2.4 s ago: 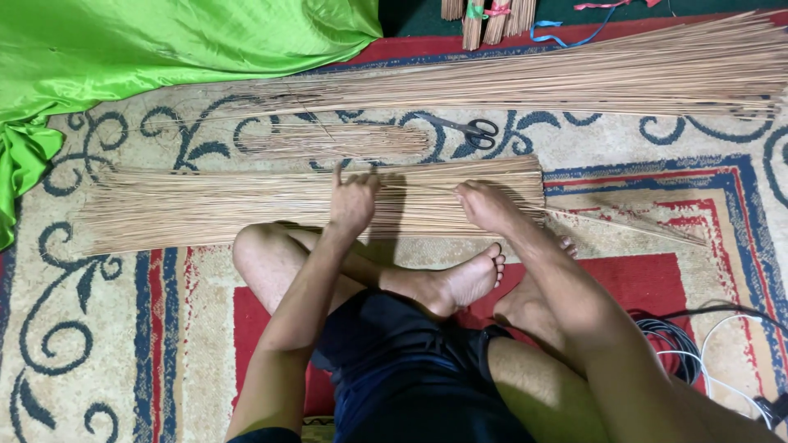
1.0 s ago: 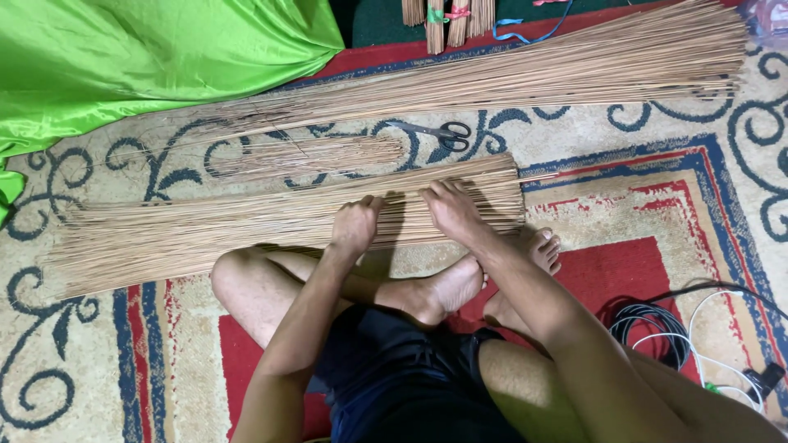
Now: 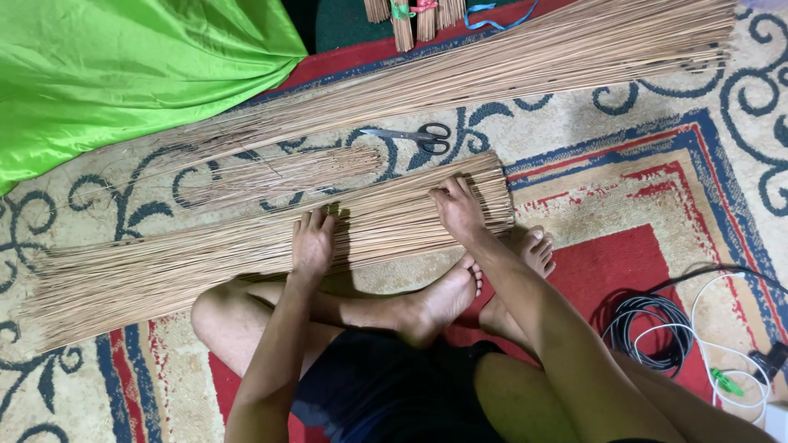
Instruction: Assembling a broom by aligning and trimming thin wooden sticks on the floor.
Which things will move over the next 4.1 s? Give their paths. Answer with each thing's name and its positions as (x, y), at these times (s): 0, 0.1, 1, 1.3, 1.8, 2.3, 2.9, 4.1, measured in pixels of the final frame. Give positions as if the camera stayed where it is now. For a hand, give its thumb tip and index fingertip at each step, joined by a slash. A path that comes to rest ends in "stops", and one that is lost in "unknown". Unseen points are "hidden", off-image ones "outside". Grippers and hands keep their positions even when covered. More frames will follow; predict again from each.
short thin stick offcut: (267, 166) (267, 166) (267, 166) (267, 166) (267, 166) (248, 149) hidden hidden
left hand: (333, 227)/(334, 225) (333, 228)/(334, 224) (351, 226)/(336, 204) (353, 226)/(337, 202) (317, 212)/(306, 196) (259, 188)/(256, 181) (256, 188)/(253, 182) (270, 147)/(268, 134)
right hand: (435, 197)/(432, 196) (433, 197)/(431, 195) (487, 163)/(493, 164) (500, 160)/(495, 169) (369, 166)/(368, 155) (271, 176)/(269, 171) (274, 171)/(272, 168) (298, 118)/(297, 113)

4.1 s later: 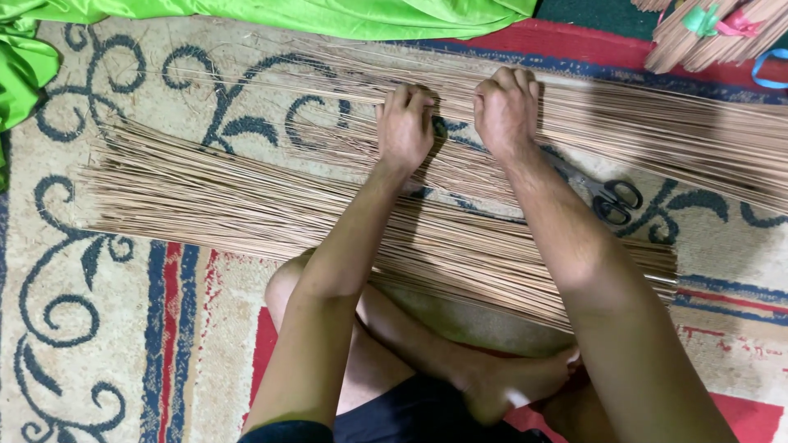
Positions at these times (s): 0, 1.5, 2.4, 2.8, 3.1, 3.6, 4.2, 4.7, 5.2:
a few thin wooden sticks: (474, 113) (427, 138) (425, 182) (432, 197) (446, 205) (448, 224) (450, 233) (460, 241) (434, 229)
left hand: (423, 118)/(429, 101) (444, 155)/(444, 155) (411, 199)/(410, 196) (404, 213)/(401, 211) (433, 217)/(428, 214) (459, 242)/(454, 235) (475, 259)/(466, 254) (534, 279)/(540, 276) (560, 279)/(573, 266)
right hand: (476, 99)/(479, 92) (458, 157)/(460, 157) (474, 197)/(472, 188) (479, 202)/(481, 200) (467, 212)/(468, 209) (479, 230)/(480, 229) (546, 254)/(548, 248) (618, 285)/(611, 276) (660, 298)/(658, 289)

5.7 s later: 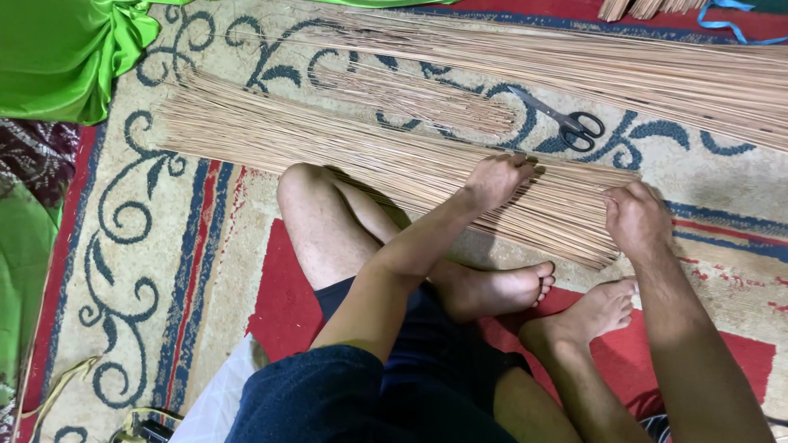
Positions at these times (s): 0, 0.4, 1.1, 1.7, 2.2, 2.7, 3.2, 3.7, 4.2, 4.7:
a few thin wooden sticks: (412, 139) (418, 137) (419, 136) (419, 136) (428, 131) (423, 129) (423, 136) (443, 141) (469, 159) (501, 172)
left hand: (517, 184)/(529, 172) (536, 178)/(534, 175) (521, 176)/(523, 168) (528, 173)/(530, 169) (525, 152)/(525, 156) (528, 149)/(529, 152) (523, 172)/(528, 176) (495, 169)/(497, 169) (517, 189)/(519, 187) (503, 185)/(509, 188)
right hand: (611, 201)/(609, 195) (623, 195)/(622, 189) (611, 198)/(614, 193) (637, 197)/(634, 184) (656, 155)/(680, 145) (652, 159)/(678, 148) (550, 186)/(551, 177) (578, 196)/(575, 193) (548, 192)/(544, 185) (542, 197)/(539, 188)

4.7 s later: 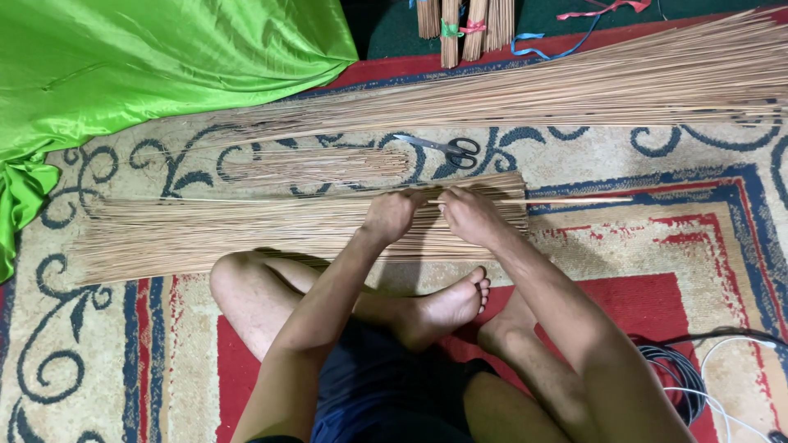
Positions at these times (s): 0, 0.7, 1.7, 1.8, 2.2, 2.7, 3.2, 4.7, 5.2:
black-handled scissors: (443, 148) (443, 148) (443, 148) (443, 148) (443, 148) (443, 148) (443, 148) (444, 146) (419, 153)
a few thin wooden sticks: (406, 202) (457, 201) (531, 199) (536, 198) (548, 209) (563, 217) (553, 220) (524, 213) (520, 209)
left hand: (411, 211)/(418, 212) (406, 211)/(413, 208) (392, 209)/(397, 204) (387, 208)/(391, 204) (415, 210)/(417, 208) (383, 215)/(388, 215) (383, 218)/(387, 218) (377, 197)/(380, 186) (374, 180)/(378, 169)
right hand: (446, 211)/(442, 205) (437, 210)/(435, 207) (471, 202)/(472, 204) (477, 202)/(479, 203) (435, 209)/(433, 210) (482, 217)/(485, 221) (420, 216)/(421, 221) (464, 161)/(468, 147) (439, 182)/(444, 165)

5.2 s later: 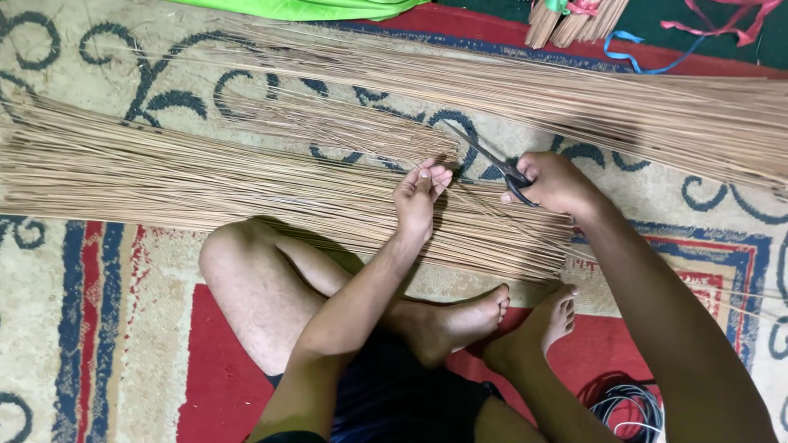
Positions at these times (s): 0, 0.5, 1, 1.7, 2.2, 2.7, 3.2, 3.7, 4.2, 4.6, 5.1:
black-handled scissors: (499, 165) (454, 163) (441, 152) (427, 152) (429, 145) (508, 143) (509, 154) stops
a few thin wooden sticks: (591, 258) (567, 257) (559, 253) (552, 249) (558, 249) (571, 249) (588, 258) (578, 267) (575, 282) (569, 269) (516, 244)
left hand: (423, 172)/(431, 159) (422, 168)/(434, 166) (426, 171)/(435, 159) (422, 171)/(431, 159) (415, 168)/(423, 155) (413, 172)/(421, 158) (398, 168)/(403, 154) (379, 191)/(325, 166) (415, 236)/(415, 231) (400, 229)/(405, 219) (394, 224)/(400, 221)
right hand: (511, 204)/(517, 183) (484, 178)/(494, 171) (476, 161)/(489, 160) (460, 165)/(471, 157) (455, 162)/(469, 148) (527, 163)/(533, 154) (458, 203)/(452, 211) (459, 226)/(454, 227) (466, 252)/(458, 249) (479, 247)/(475, 245) (495, 243)/(493, 242)

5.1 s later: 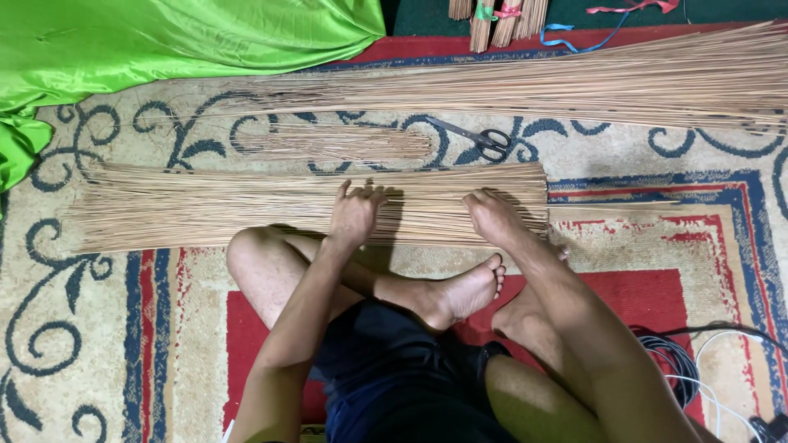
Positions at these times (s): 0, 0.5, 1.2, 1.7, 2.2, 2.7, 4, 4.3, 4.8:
a few thin wooden sticks: (486, 204) (452, 206) (398, 206) (348, 204) (334, 200) (333, 200) hidden hidden hidden
left hand: (378, 205)/(384, 203) (413, 217)/(419, 214) (418, 217)/(422, 215) (389, 211)/(390, 207) (395, 205)/(401, 204) (394, 204)/(396, 199) (401, 194)/(389, 169) (390, 157)/(380, 144) (356, 108)/(354, 110)
right hand: (470, 208)/(469, 208) (434, 218)/(436, 219) (436, 220)/(435, 220) (465, 209)/(464, 209) (471, 205)/(467, 201) (466, 203)/(463, 201) (538, 171)/(559, 160) (486, 138)/(489, 126) (405, 121)/(406, 114)

